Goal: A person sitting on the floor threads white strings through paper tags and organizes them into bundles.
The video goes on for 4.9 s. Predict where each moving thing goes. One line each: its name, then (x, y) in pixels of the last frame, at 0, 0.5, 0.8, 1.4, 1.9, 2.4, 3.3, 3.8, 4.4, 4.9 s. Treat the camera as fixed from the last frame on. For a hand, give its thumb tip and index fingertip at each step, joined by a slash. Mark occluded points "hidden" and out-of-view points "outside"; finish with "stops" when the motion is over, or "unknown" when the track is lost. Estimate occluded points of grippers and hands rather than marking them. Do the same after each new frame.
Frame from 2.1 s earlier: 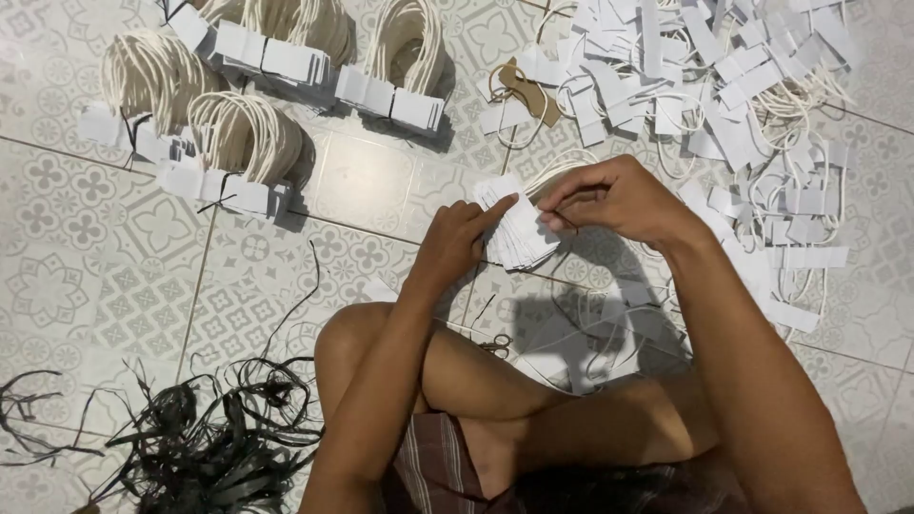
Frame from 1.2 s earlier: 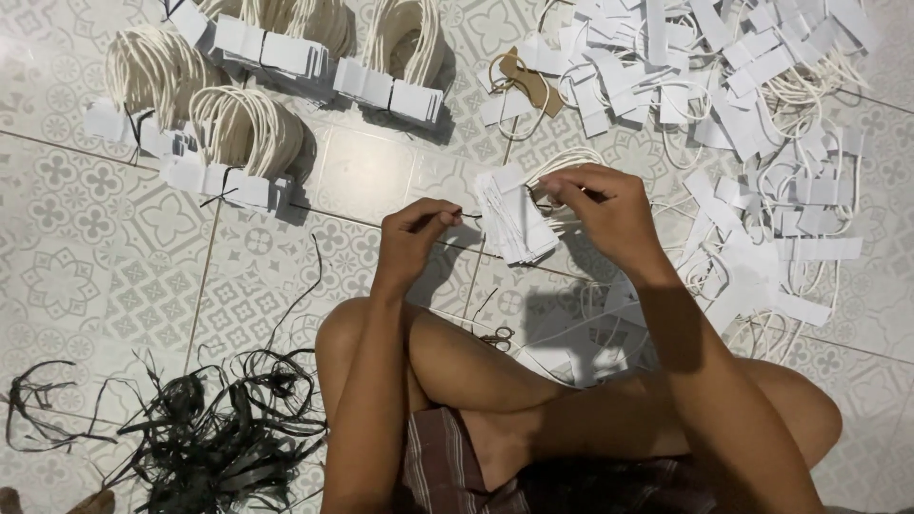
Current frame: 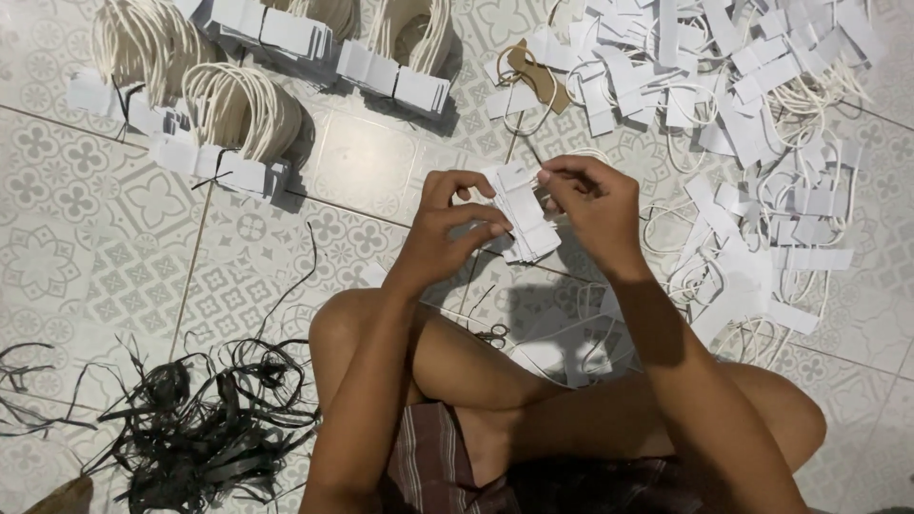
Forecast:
black tie strip: (523, 197) (531, 208) (514, 194) (474, 205) (451, 223) stops
bunch of white paper tags with string loops: hidden hidden hidden hidden hidden (631, 248) (644, 236) (682, 258) (552, 352) (530, 355)
left hand: (504, 223)/(506, 222) (536, 201)/(536, 200) (498, 191)/(509, 171) (428, 212)/(428, 181) (421, 171)/(412, 167) (592, 274)/(589, 274) (649, 207)/(641, 201) (723, 220)/(725, 199) (575, 298)/(561, 240) (512, 286)/(516, 251)
right hand: (542, 179)/(548, 170) (527, 229)/(517, 221) (525, 197)/(514, 188) (640, 168)/(652, 144) (684, 264)/(695, 234) (632, 259)/(633, 255) (655, 245)/(658, 239) (650, 284)/(660, 273) (550, 379)/(543, 379) (553, 387)/(547, 375)

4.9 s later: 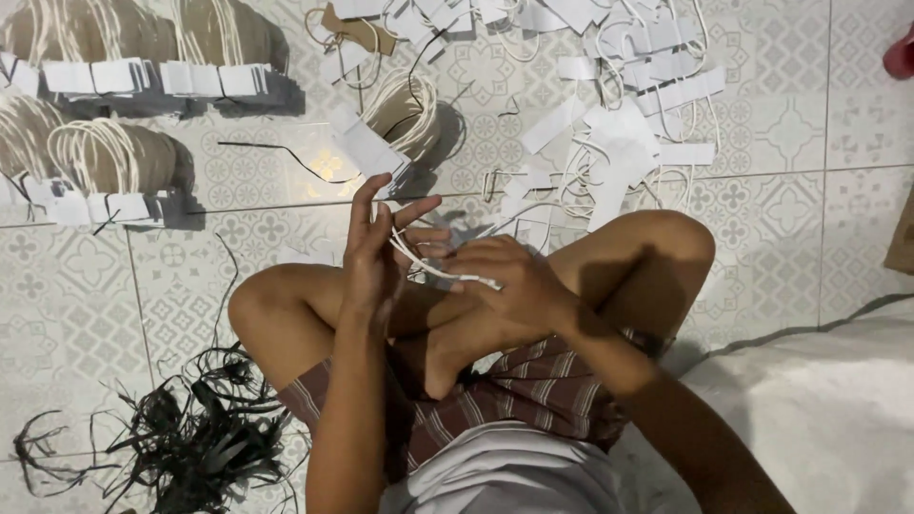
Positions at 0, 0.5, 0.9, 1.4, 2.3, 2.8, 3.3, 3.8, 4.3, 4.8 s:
bunch of white paper tags with string loops: (426, 260) (421, 247) (431, 245) (440, 252) (464, 253) (461, 263) (461, 281) (445, 275) (435, 271) (460, 283)
white paper tag with string loop: hidden hidden (574, 156) (587, 125) (467, 237) hidden hidden hidden hidden hidden
left hand: (378, 206)/(379, 177) (372, 237)/(365, 230) (388, 250)/(376, 252) (416, 247)/(411, 247) (501, 285)/(481, 245) (467, 281)/(466, 270) (411, 273)/(423, 282) (386, 258)/(391, 284) (377, 258)/(387, 286) (502, 325)/(491, 342)
right hand: (458, 279)/(447, 271) (565, 198)/(568, 185) (562, 203)/(562, 179) (579, 166)/(585, 142) (491, 279)/(490, 240) (470, 291)/(492, 276) (512, 234)/(505, 219) (523, 232)/(513, 237) (468, 281)/(487, 241) (458, 314)/(455, 248)

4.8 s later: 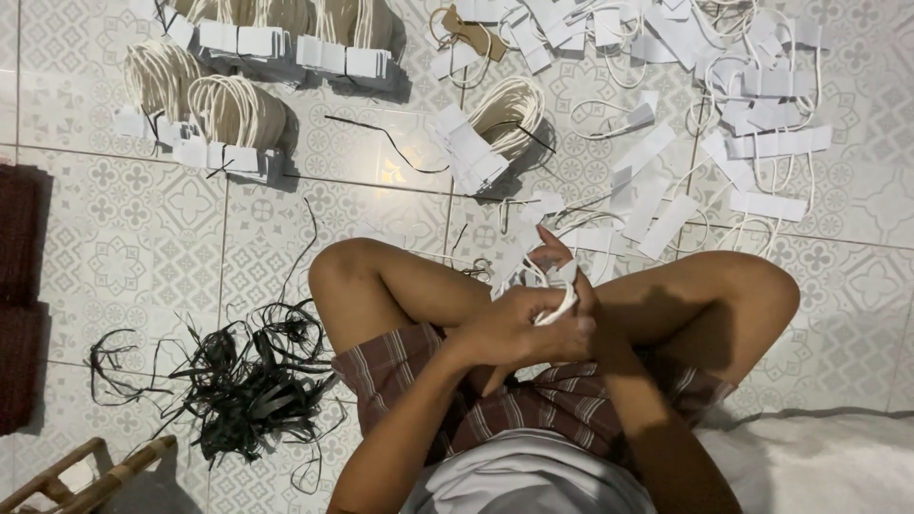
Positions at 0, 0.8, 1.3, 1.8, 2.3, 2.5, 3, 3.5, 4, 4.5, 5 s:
bunch of white paper tags with string loops: (540, 283) (528, 256) (522, 242) (509, 238) (505, 254) (509, 254) (517, 271) (513, 266) (524, 263) (542, 268) (517, 269)
left hand: (581, 328)/(564, 343) (505, 264)/(475, 225) (475, 230)/(492, 220) (450, 225)/(464, 200) (454, 223)/(481, 209) (456, 216)/(488, 213) (468, 226)/(501, 226) (465, 224)/(484, 216) (500, 250)/(495, 208) (558, 303)/(536, 248) (505, 250)/(497, 208)
right hand: (527, 314)/(536, 251) (532, 263)/(564, 208) (516, 261)/(548, 185) (547, 297)/(552, 211) (545, 267)/(547, 216) (537, 263)/(548, 208) (542, 266)/(536, 215) (566, 256)/(544, 245) (525, 237)/(519, 248) (542, 244)/(562, 211) (510, 279)/(514, 233)

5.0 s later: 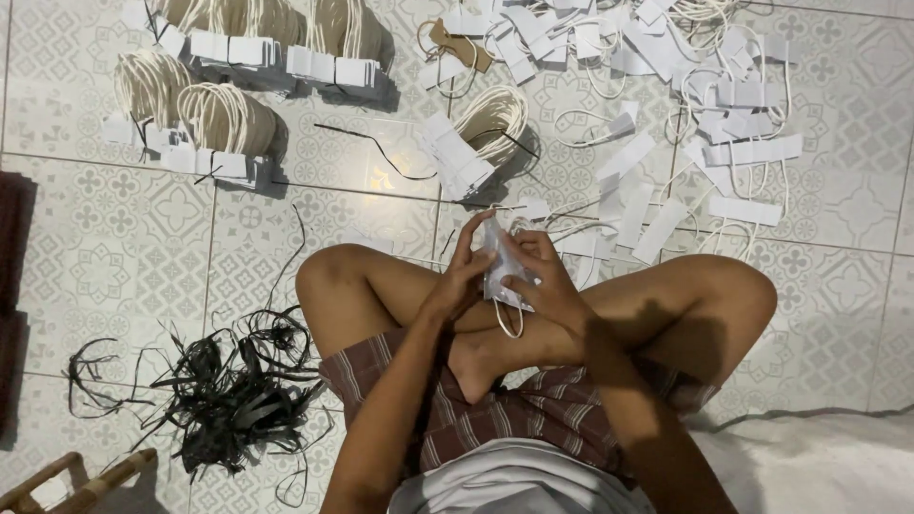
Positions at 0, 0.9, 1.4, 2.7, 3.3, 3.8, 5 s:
bunch of white paper tags with string loops: (504, 271) (492, 269) (485, 262) (497, 264) (570, 274) (593, 278) (425, 251)
left hand: (493, 252)/(484, 213) (480, 233)/(492, 214) (429, 218)/(483, 208) (447, 221)/(480, 220) (599, 319)/(577, 302) (613, 311)/(603, 298) (383, 211)/(391, 235)
right hand: (498, 281)/(501, 236) (477, 323)/(483, 261) (472, 312)/(473, 264) (532, 235)/(536, 218) (583, 197)/(571, 195) (591, 180)/(586, 196) (549, 242)/(555, 232)

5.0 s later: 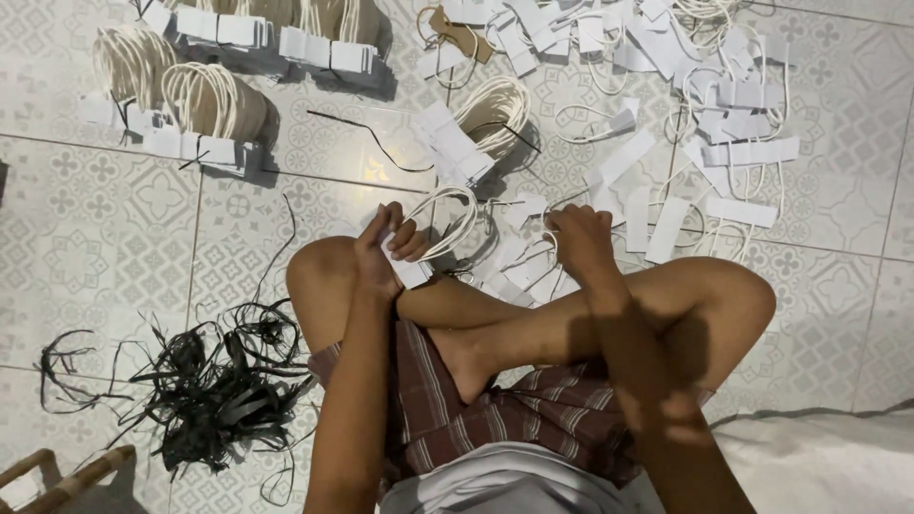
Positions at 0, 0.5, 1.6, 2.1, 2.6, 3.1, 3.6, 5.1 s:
bunch of white paper tags with string loops: (420, 246) (439, 236) (440, 243) (431, 243) (428, 240) (442, 243) (448, 250) (531, 272)
white paper tag with string loop: (534, 261) (531, 190) (424, 246) hidden hidden hidden hidden hidden
white paper tag with string loop: hidden hidden hidden (526, 229) (504, 246) (452, 243) (432, 252) hidden
left hand: (378, 203)/(386, 229) (388, 204)/(424, 214) (437, 233)/(432, 225) (399, 206)/(417, 214) (383, 200)/(399, 218) (391, 205)/(443, 225) (448, 243)/(452, 225) (566, 286)/(543, 298)
right hand: (544, 240)/(549, 230) (618, 201)/(620, 200) (434, 272)/(454, 282) (529, 246)/(534, 232) (572, 217)/(566, 216) (527, 220)/(522, 217) (490, 252)/(495, 211) (521, 208)/(540, 244)

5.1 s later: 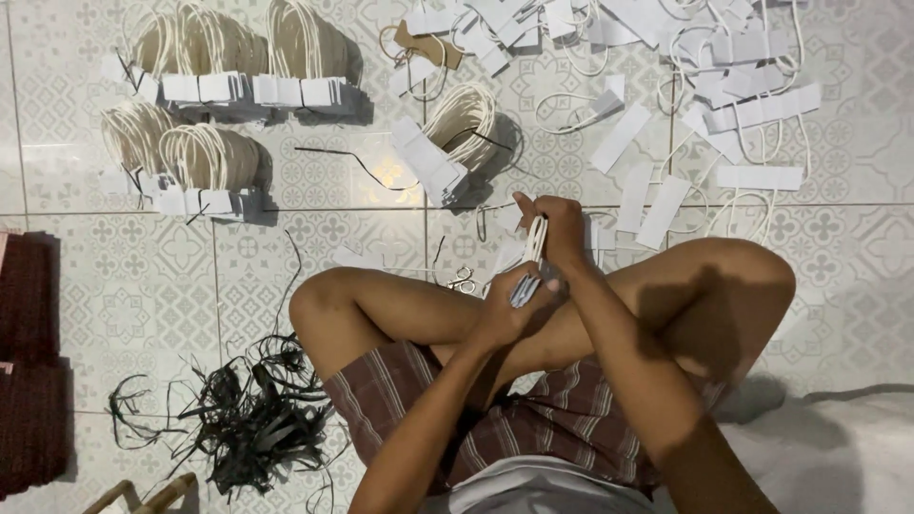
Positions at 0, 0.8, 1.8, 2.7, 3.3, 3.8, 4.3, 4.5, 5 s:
bunch of white paper tags with string loops: (530, 268) (393, 270) (455, 275) (459, 271) (455, 265) (459, 273) stops
white paper tag with string loop: hidden (496, 236) (537, 218) (471, 262) (466, 258) (473, 265) (478, 279) (475, 272) (466, 271)
left hand: (561, 280)/(540, 295) (347, 252)/(361, 273) (444, 250)/(467, 244) (468, 257)/(469, 243) (466, 256)/(457, 243) (479, 267)/(473, 252) (483, 273)/(477, 255) (484, 273)/(473, 232) (479, 274)/(466, 229)
right hand: (517, 204)/(541, 238) (494, 242)/(482, 224) (571, 232)/(578, 219) (536, 254)/(535, 241) (532, 266)/(524, 254) (522, 270)/(520, 279) (518, 300)/(519, 306) (524, 292)/(525, 284) (525, 257)/(523, 259)

